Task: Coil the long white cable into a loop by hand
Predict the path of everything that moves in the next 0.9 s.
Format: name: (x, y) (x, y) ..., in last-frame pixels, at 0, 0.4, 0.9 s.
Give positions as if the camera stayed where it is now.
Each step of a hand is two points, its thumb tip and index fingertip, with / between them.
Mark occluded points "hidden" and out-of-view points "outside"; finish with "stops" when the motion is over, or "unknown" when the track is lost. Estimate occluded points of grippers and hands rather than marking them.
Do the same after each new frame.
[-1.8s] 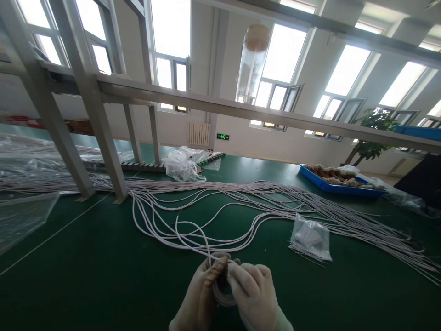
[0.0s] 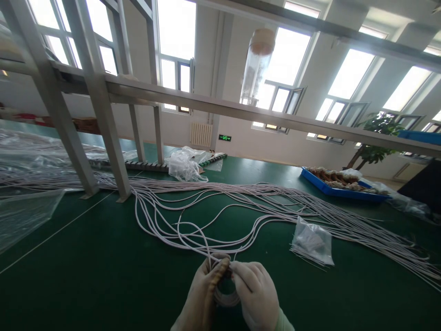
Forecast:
left hand: (234, 277)/(225, 259) (229, 260)/(228, 258) (232, 259)/(234, 261)
right hand: (237, 275)/(227, 270) (242, 269)/(234, 266) (241, 260)/(237, 267)

